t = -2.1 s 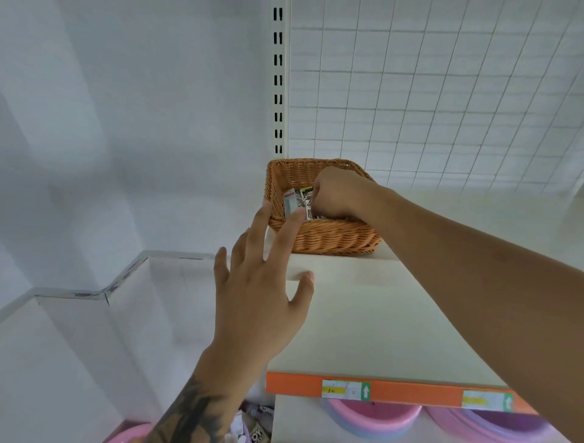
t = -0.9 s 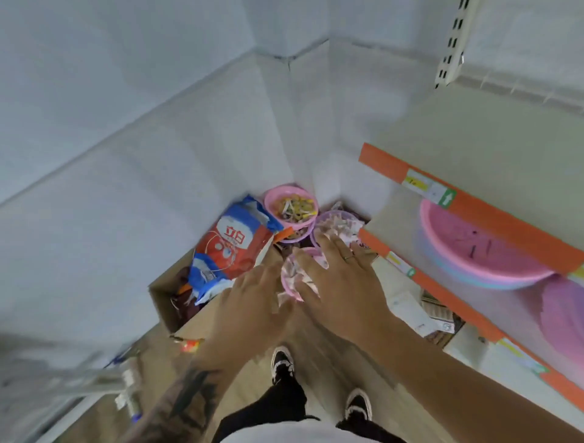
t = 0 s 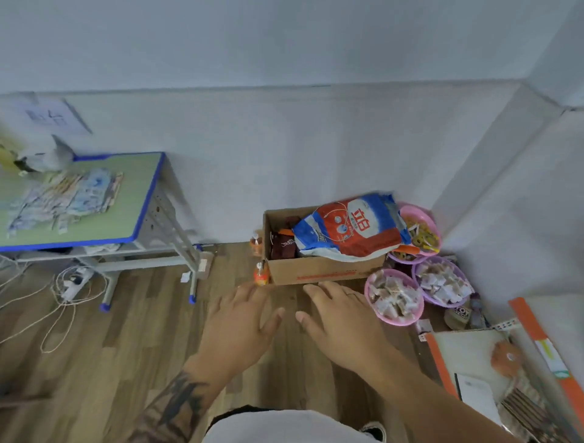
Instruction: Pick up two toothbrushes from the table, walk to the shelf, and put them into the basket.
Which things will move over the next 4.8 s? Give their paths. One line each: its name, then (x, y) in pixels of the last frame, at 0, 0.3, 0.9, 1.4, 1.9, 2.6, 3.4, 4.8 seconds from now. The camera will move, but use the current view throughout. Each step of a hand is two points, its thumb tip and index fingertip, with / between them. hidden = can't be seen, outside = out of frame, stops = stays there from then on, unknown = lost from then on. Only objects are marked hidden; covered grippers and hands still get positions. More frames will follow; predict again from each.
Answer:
orange and white cartoon toothbrush pack: hidden hidden hidden hidden hidden hidden (65, 173) (235, 278)
pale blue and white toothbrush pack: hidden hidden hidden hidden hidden hidden (98, 185) (245, 311)
left hand: (282, 308)/(274, 285) (170, 318)/(171, 302) (48, 291)/(45, 284) (54, 236)/(48, 233) (63, 196)/(66, 194) (61, 190)/(61, 194) (57, 184)/(49, 185) (218, 288)/(222, 283)
right hand: (298, 308)/(305, 281) (183, 324)/(197, 299) (77, 287)/(86, 275) (92, 231)/(94, 224) (100, 202)/(96, 201) (81, 192)/(92, 191) (80, 188)/(78, 189) (209, 311)/(198, 311)

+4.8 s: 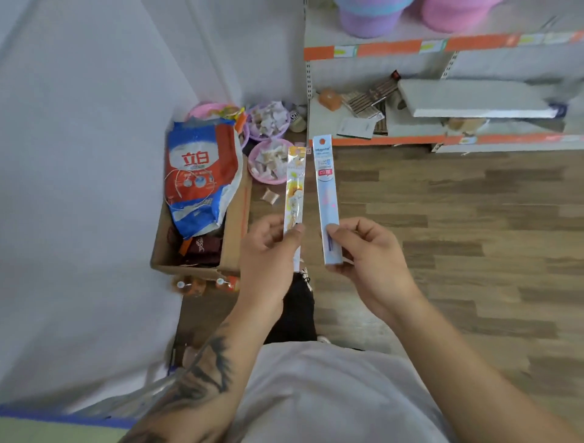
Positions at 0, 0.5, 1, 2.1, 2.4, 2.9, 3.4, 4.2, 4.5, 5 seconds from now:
orange and white cartoon toothbrush pack: (294, 201) (296, 66) (302, 14) outside outside outside outside outside outside outside
pale blue and white toothbrush pack: (327, 199) (316, 49) outside outside outside outside outside stops
left hand: (301, 225)/(296, 219) (297, 79)/(297, 73) (302, 24)/(302, 19) outside outside outside outside outside outside outside
right hand: (329, 229)/(330, 237) (319, 74)/(317, 76) (323, 20)/(321, 23) outside outside outside outside outside outside outside

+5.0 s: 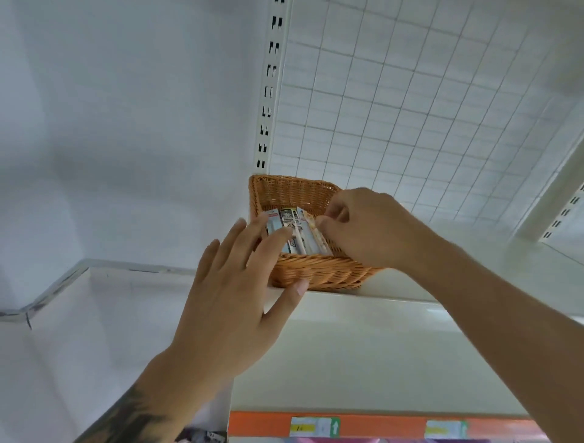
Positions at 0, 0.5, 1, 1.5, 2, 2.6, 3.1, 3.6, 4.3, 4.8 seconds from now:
left hand: (301, 279)/(285, 234) (333, 387)/(291, 303) unknown
right hand: (315, 215)/(323, 223) (352, 372)/(345, 311) outside unknown

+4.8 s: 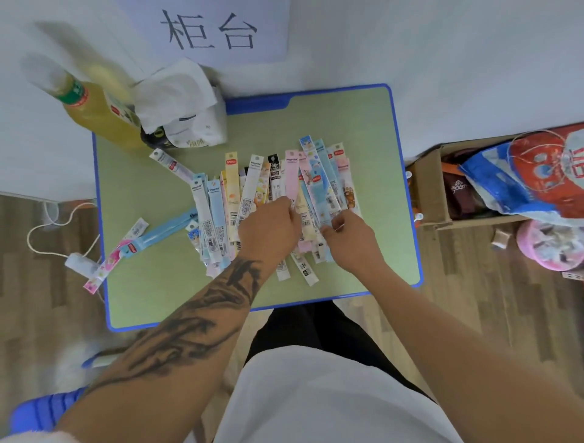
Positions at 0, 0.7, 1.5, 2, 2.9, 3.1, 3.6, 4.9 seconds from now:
pink toothbrush pack: (291, 183) (494, 305) outside outside outside hidden hidden hidden
blue toothbrush pack with red logo: (320, 199) (505, 307) outside outside outside hidden hidden hidden
left hand: (290, 205)/(286, 217) (464, 307)/(461, 311) outside outside outside outside unknown
right hand: (326, 224)/(333, 231) (503, 323)/(505, 337) outside outside outside outside unknown

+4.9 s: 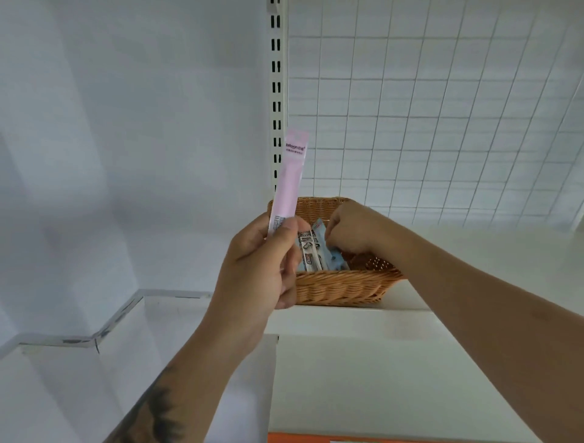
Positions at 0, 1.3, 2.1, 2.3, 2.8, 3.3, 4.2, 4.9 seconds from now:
pink toothbrush pack: (287, 187) (326, 200) (335, 248) (335, 248) hidden hidden hidden hidden
left hand: (289, 219)/(308, 231) (306, 343)/(300, 301) (303, 385)/(283, 306) (313, 390)/(286, 309) outside unknown
right hand: (336, 241)/(332, 241) (331, 192)/(328, 197) (331, 217)/(339, 238) (354, 292)/(356, 277) outside unknown

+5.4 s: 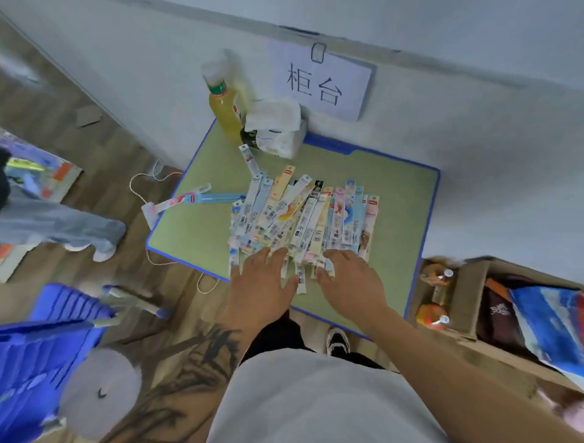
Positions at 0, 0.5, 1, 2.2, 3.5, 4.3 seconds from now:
white toothbrush pack: (289, 198) (290, 183) (299, 182) outside hidden hidden
yellow toothbrush pack with red logo: (320, 224) (320, 224) (340, 219) outside hidden hidden
left hand: (295, 274)/(282, 245) (284, 202)/(272, 201) (290, 201)/(280, 204) outside unknown
right hand: (320, 266)/(324, 252) (318, 226)/(325, 231) (323, 228)/(325, 238) outside unknown

